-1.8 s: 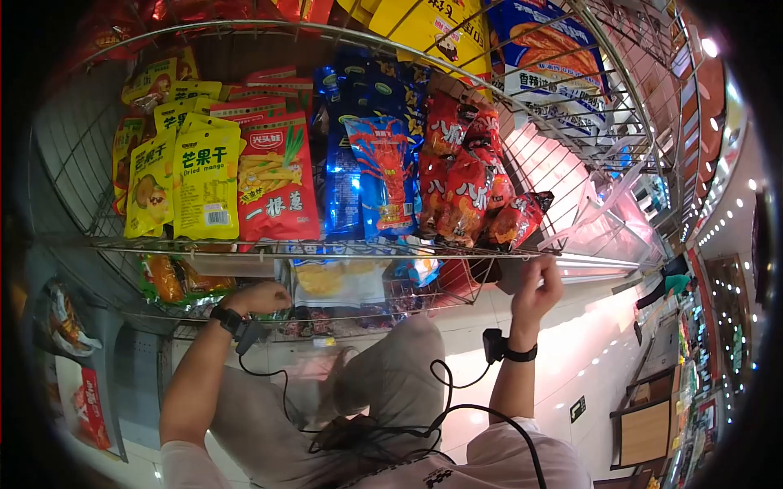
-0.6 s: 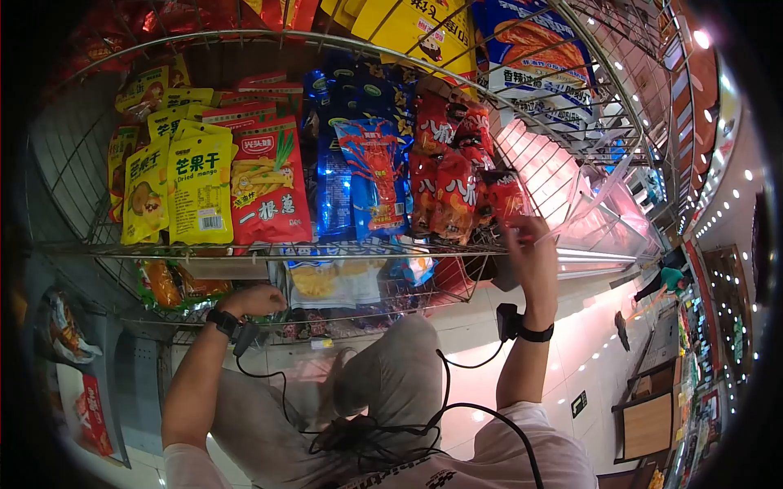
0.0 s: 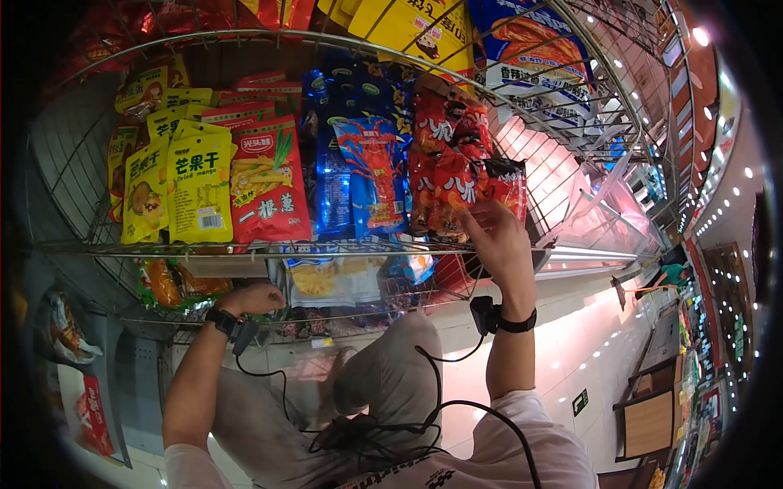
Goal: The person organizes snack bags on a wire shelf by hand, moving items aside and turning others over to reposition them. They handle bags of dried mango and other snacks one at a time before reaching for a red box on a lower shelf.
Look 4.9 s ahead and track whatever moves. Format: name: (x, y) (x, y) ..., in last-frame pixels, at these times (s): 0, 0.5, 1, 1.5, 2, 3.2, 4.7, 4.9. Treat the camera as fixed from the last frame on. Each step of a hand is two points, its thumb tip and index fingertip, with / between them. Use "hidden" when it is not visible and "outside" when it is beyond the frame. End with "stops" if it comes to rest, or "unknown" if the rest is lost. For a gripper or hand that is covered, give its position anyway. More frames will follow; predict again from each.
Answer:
left hand: (283, 306)/(281, 303) (283, 306)/(281, 304) (284, 306)/(280, 302) (284, 295)/(284, 286) (285, 294)/(287, 283) (299, 284)/(293, 267) (303, 288)/(301, 265) (304, 288)/(303, 265)
right hand: (465, 216)/(477, 214) (453, 208)/(474, 192) (479, 209)/(481, 207) (397, 303)/(402, 290) (400, 251)/(412, 242) (355, 260)/(350, 254) (378, 254)/(369, 245) (369, 254)/(360, 245)

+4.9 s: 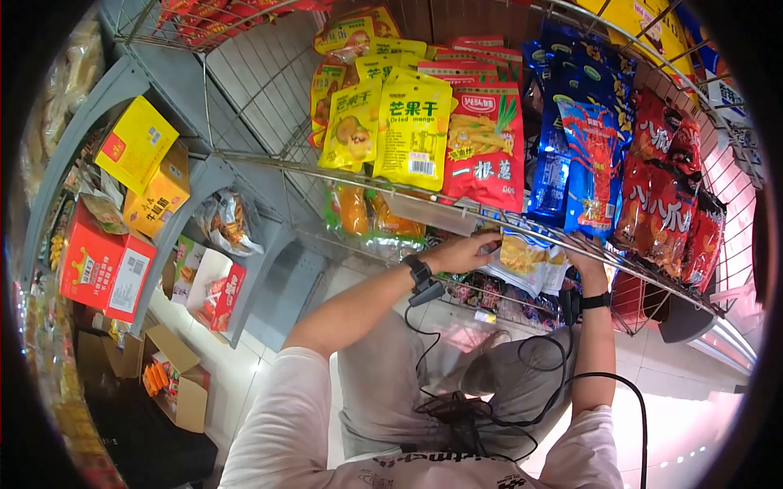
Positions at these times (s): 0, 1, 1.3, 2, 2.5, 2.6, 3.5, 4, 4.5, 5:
left hand: (493, 260)/(499, 237) (464, 241)/(466, 229) (458, 245)/(461, 230) (456, 251)/(461, 240) (478, 253)/(489, 238) (482, 256)/(494, 237) (486, 258)/(490, 247) (477, 250)/(481, 243) (453, 211)/(447, 199) (427, 197)/(416, 180)
right hand: (564, 249)/(559, 236) (558, 239)/(564, 237) (558, 237)/(567, 237) (559, 239)/(561, 233) (556, 242)/(560, 234) (555, 240)/(566, 238) (560, 241)/(565, 236) (569, 248)/(563, 234) (570, 245)/(567, 235) (565, 230)/(571, 230)

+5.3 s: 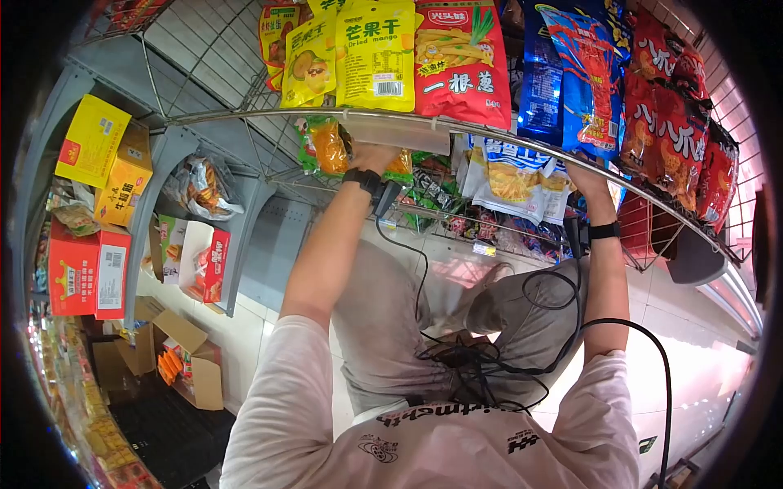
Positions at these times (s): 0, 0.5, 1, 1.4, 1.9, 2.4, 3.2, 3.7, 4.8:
left hand: (406, 125)/(394, 112) (413, 130)/(400, 117) (434, 132)/(426, 115) (471, 163)/(475, 144) (477, 178)/(486, 160) (448, 165)/(448, 160) (444, 178)/(442, 174) (457, 208)/(451, 203) (474, 177)/(472, 165)
right hand: (559, 156)/(567, 153) (561, 149)/(569, 148) (560, 151)/(573, 144) (567, 151)/(585, 144) (564, 144)/(569, 142) (567, 146)/(579, 140) (554, 147)/(563, 143) (554, 171)/(552, 156) (567, 174)/(558, 158)

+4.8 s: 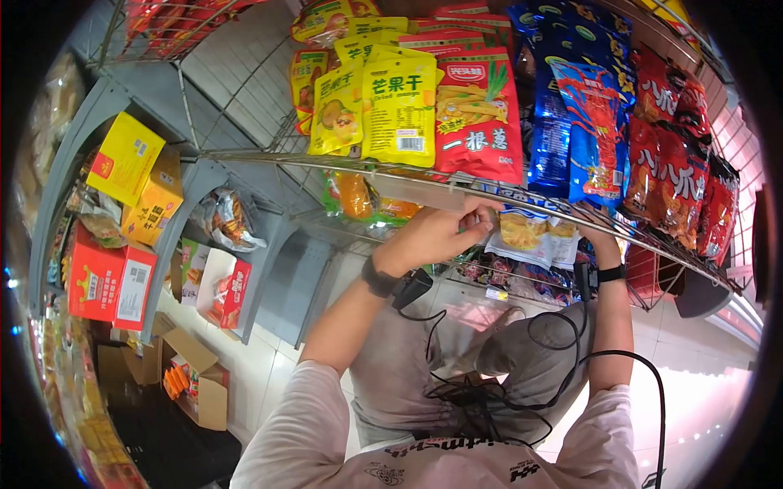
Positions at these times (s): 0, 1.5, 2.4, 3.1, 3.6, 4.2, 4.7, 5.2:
blue and white potato snack bag: (522, 229) (523, 228) (525, 230) (533, 225) (534, 221) (511, 226) (514, 214) (514, 214)
left hand: (487, 230)/(485, 218) (473, 219)/(463, 218) (474, 215)/(461, 154) (460, 221)/(454, 197) (410, 232)/(398, 200) (188, 298)/(180, 289) (101, 332)/(93, 335) (102, 305)/(98, 300)
right hand: (577, 219)/(569, 204) (571, 221)/(558, 200) (571, 220)/(567, 206) (576, 209)/(567, 199) (573, 198)/(578, 200) (530, 207)/(532, 204) (476, 256)/(479, 252) (473, 276)/(474, 272)

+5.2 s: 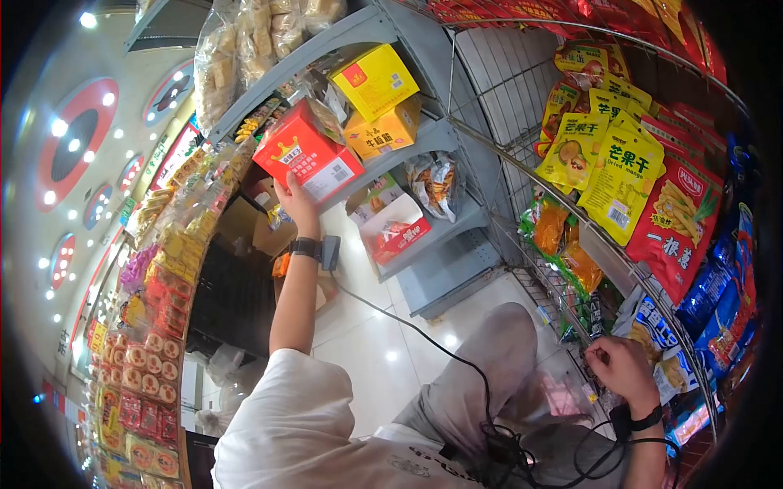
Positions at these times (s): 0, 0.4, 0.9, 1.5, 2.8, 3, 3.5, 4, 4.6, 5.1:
left hand: (288, 172)/(285, 167) (288, 173)/(282, 168) (363, 173)/(351, 141) (395, 156)/(382, 119) (430, 157)/(423, 128) (433, 154)/(423, 123) (515, 142)/(517, 86) (618, 177)/(617, 163) (601, 175)/(604, 191) (684, 336)/(688, 322)
right hand: (594, 356)/(596, 354) (600, 351)/(602, 349) (604, 352)/(605, 350) (610, 351)/(612, 348) (614, 353)/(615, 351) (612, 356)/(615, 353) (610, 355)/(611, 352) (613, 354)/(613, 350) (603, 375)/(606, 371) (732, 272)/(738, 255)

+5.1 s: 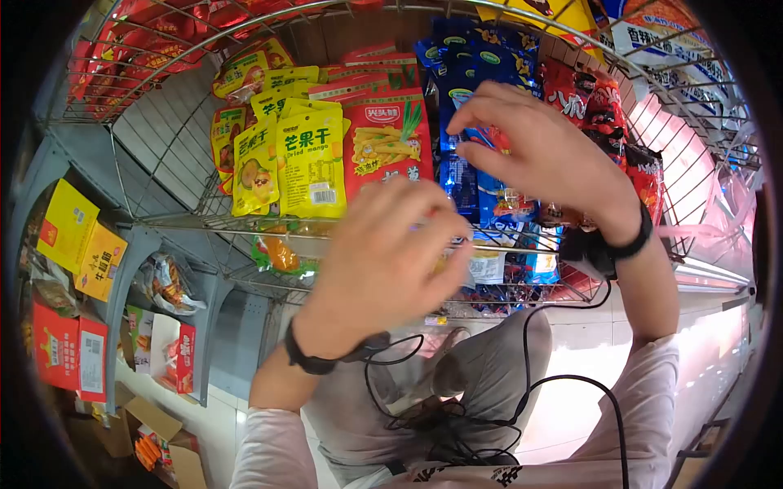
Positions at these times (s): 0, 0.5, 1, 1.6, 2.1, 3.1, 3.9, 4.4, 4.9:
blue lobster snack bag: (505, 196) (503, 180) (504, 183) (508, 148) (508, 150) (510, 151) (505, 152) (504, 167) (507, 170)
shiny blue snack bag: (458, 174) (458, 179) (462, 177) (465, 183) (465, 190) (464, 189) (466, 185) (465, 169) (466, 166)
left hand: (457, 244)/(450, 232) (500, 264)/(486, 239) (502, 265)/(486, 237) stops
right hand: (470, 153)/(467, 135) (452, 156)/(450, 142) (462, 151)/(456, 132) (454, 160)/(458, 143) (451, 167)/(455, 157) (450, 168)/(461, 157) (448, 161)/(449, 149) (460, 116)/(463, 88) (467, 117)/(468, 85)

